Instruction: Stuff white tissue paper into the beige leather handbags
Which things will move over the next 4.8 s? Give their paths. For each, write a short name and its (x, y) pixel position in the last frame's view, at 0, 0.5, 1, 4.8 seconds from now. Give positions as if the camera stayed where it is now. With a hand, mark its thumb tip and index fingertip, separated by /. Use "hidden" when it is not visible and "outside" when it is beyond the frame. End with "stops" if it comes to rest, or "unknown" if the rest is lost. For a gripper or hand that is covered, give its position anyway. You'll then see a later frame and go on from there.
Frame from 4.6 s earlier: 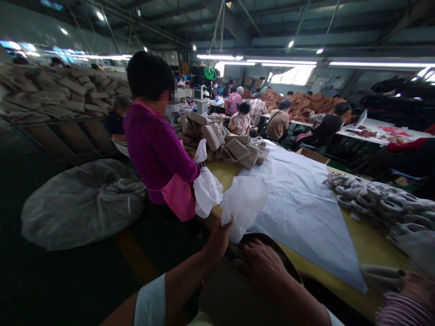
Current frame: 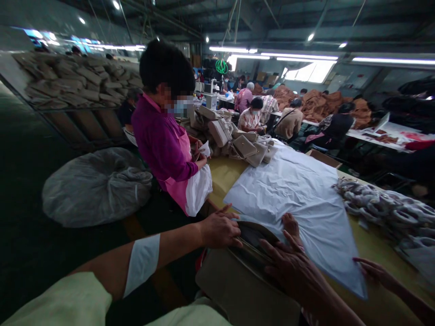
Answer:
left hand: (241, 249)/(234, 239) (248, 262)/(243, 246) (237, 248)/(245, 222) unknown
right hand: (267, 264)/(262, 252) (263, 260)/(267, 261) (265, 261)/(260, 242) (291, 149)/(288, 149)

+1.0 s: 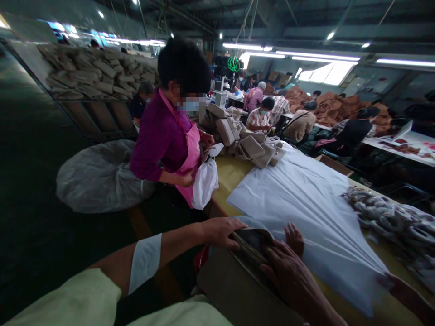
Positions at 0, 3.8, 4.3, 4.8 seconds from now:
beige leather handbag: hidden (290, 174) (266, 245) (280, 277)
right hand: (268, 266)/(264, 247) (304, 153)/(299, 153) unknown

